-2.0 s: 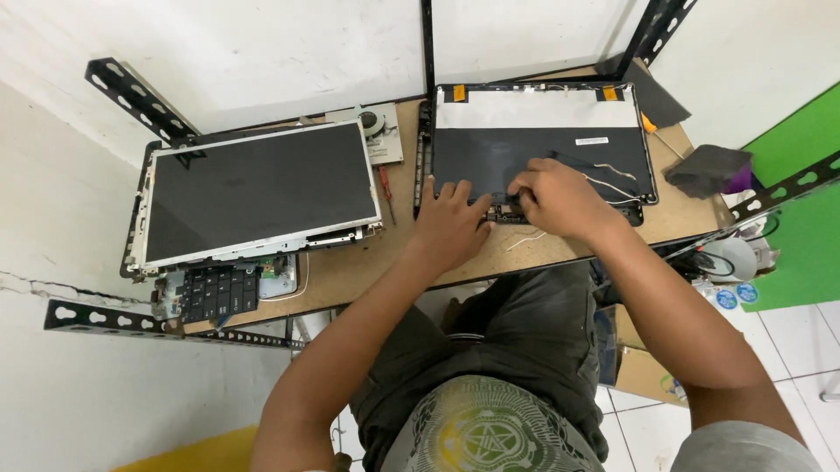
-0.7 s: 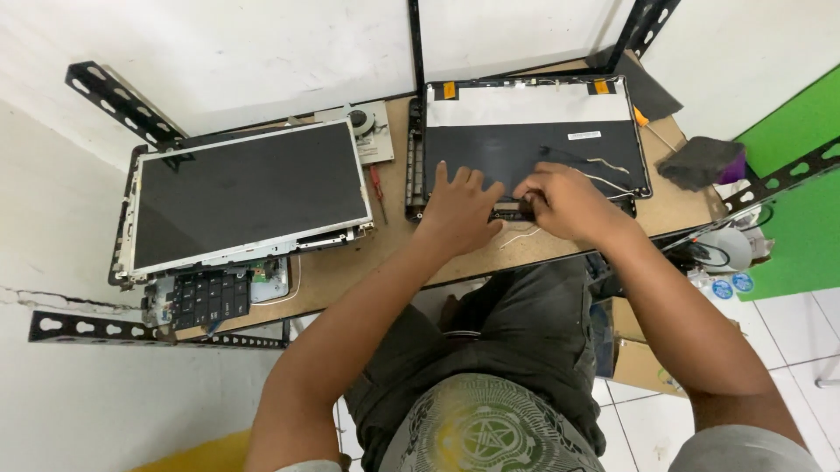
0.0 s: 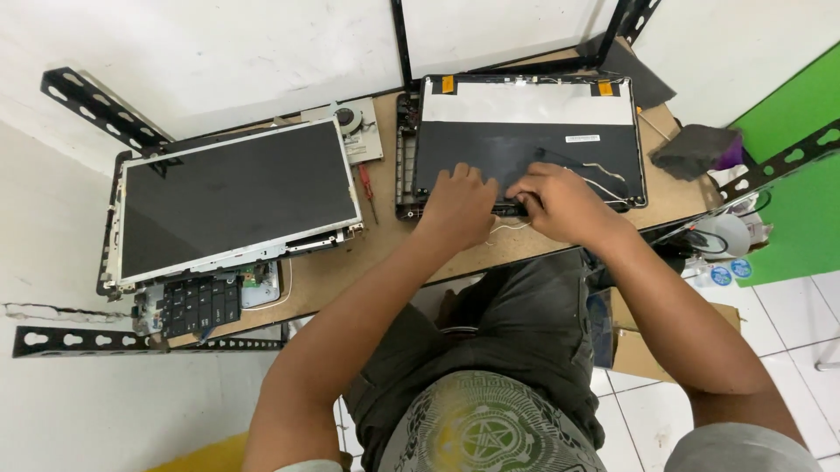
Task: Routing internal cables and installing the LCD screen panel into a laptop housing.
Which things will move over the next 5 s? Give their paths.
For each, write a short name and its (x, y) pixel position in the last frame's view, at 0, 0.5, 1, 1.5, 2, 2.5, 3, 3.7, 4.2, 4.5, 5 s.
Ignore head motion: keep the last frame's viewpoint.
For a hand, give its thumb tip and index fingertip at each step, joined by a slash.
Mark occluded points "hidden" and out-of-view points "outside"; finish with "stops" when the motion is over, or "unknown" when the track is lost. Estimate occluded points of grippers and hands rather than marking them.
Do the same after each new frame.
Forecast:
black laptop lid cover with silver foil strip: (528, 139) (528, 142) (531, 143) (524, 154) stops
silver-edged LCD screen panel: (236, 201) (236, 201) (236, 201) (236, 201) (236, 201) (234, 195) (229, 185) (220, 167) (345, 121) (499, 95) (546, 123)
left hand: (490, 220)/(482, 193) (494, 222)/(483, 197) (496, 221)/(487, 199) (486, 200)/(487, 183) (388, 260)/(399, 222) (192, 238)/(133, 232) (135, 209)/(81, 215) (31, 236)/(69, 230) (186, 145)/(187, 103) (397, 99)/(365, 71) (453, 118)/(426, 101)
right hand: (522, 198)/(517, 203) (525, 211)/(517, 207) (516, 218)/(510, 206) (500, 207)/(495, 185) (387, 237)/(368, 180) (337, 203)/(349, 167) (340, 195)/(347, 170) (331, 185)/(372, 119) (452, 165)/(508, 94) (613, 128)/(628, 78) (654, 136)/(647, 112)

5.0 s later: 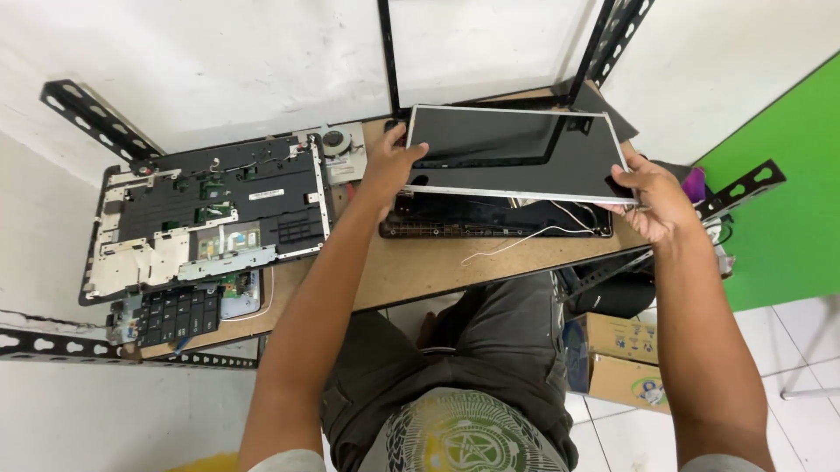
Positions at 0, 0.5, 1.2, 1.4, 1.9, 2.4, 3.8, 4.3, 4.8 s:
silver-edged LCD screen panel: (514, 152) (514, 144) (519, 135) (517, 133) (519, 121) (525, 115) (522, 120) (522, 123) (519, 128)
display ribbon cable with connector: (525, 202) (525, 202) (525, 202) (527, 196) (521, 201) (521, 202) (552, 179) (558, 184) (540, 180)
left hand: (428, 144)/(405, 128) (410, 135)/(403, 121) (440, 148)/(416, 128) (443, 142)/(417, 124) (437, 119)/(423, 113) (440, 110)/(423, 106) (436, 114)/(411, 63) (436, 118)/(407, 67) (438, 127)/(404, 72)
right hand: (610, 167)/(604, 146) (622, 157)/(612, 155) (563, 188)/(558, 178) (537, 201)/(533, 185) (535, 205)/(525, 187) (529, 205)/(526, 196) (564, 185)/(552, 184) (542, 184)/(561, 189) (548, 177)/(537, 175)

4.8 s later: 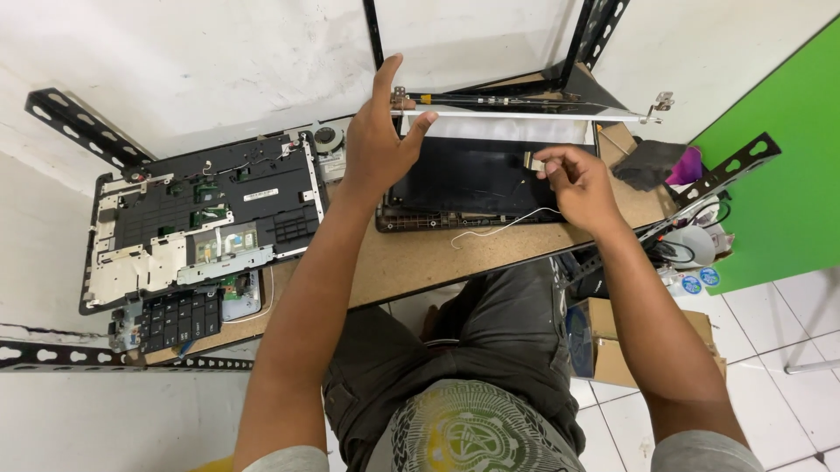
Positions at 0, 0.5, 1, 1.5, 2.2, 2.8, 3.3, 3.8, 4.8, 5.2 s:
silver-edged LCD screen panel: (517, 110) (517, 106) (517, 116) (516, 122) (530, 113) (529, 105) (526, 113) (528, 102) (524, 88) (521, 91)
display ribbon cable with connector: (539, 164) (555, 162) (550, 151) (546, 157) (542, 156) (547, 139) (549, 133) (553, 126) (551, 108) (553, 109)
left hand: (435, 113)/(398, 59) (436, 112)/(405, 61) (440, 125)/(417, 74) (481, 157)/(480, 124) (522, 130)/(539, 116) (534, 104)/(513, 120) (532, 117)/(516, 130) (529, 113)/(518, 123) (529, 90)/(539, 90) (527, 95)/(540, 91)
right hand: (548, 160)/(536, 159) (538, 171)/(550, 164) (547, 145)/(548, 142) (540, 152)/(542, 153) (542, 158)/(541, 140) (544, 140)/(552, 130) (544, 134)/(559, 134) (553, 125)/(565, 126) (557, 104)/(570, 101) (561, 106)/(572, 104)

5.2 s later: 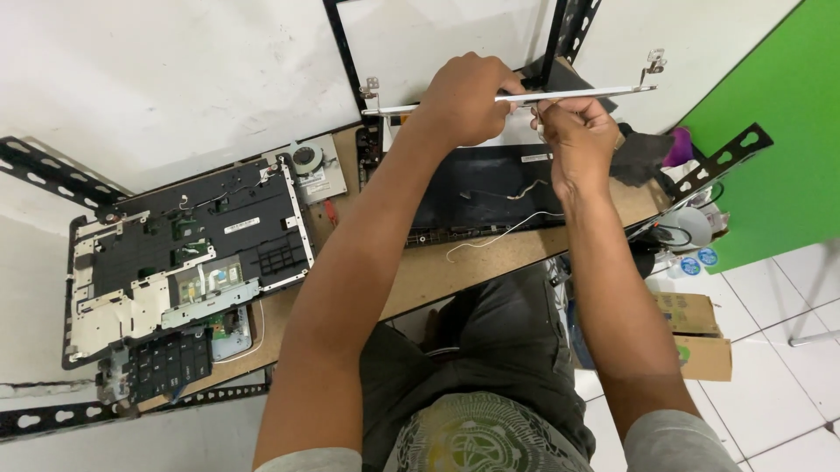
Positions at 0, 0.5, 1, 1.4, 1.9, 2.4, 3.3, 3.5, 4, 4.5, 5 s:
display ribbon cable with connector: (537, 117) (534, 115) (531, 114) (531, 115) (552, 101) (581, 95) (539, 126) (536, 123) (541, 109) (541, 102) (551, 102)
left hand: (509, 105)/(522, 99) (509, 107)/(521, 107) (510, 104)/(517, 110) (507, 106)/(521, 101) (513, 95)/(515, 102) (515, 69)/(505, 83) (511, 73)/(501, 82) (514, 73)/(507, 86) (515, 74)/(502, 86) (513, 77)/(500, 86) (514, 78)/(505, 91)
right hand: (546, 113)/(557, 111) (543, 101)/(558, 108) (543, 97)/(551, 104) (540, 103)/(528, 111) (543, 95)/(547, 104) (565, 84)/(573, 85) (545, 108)/(562, 109) (544, 126)/(552, 118) (539, 113)/(546, 115) (547, 94)/(548, 94) (549, 106)/(546, 93)

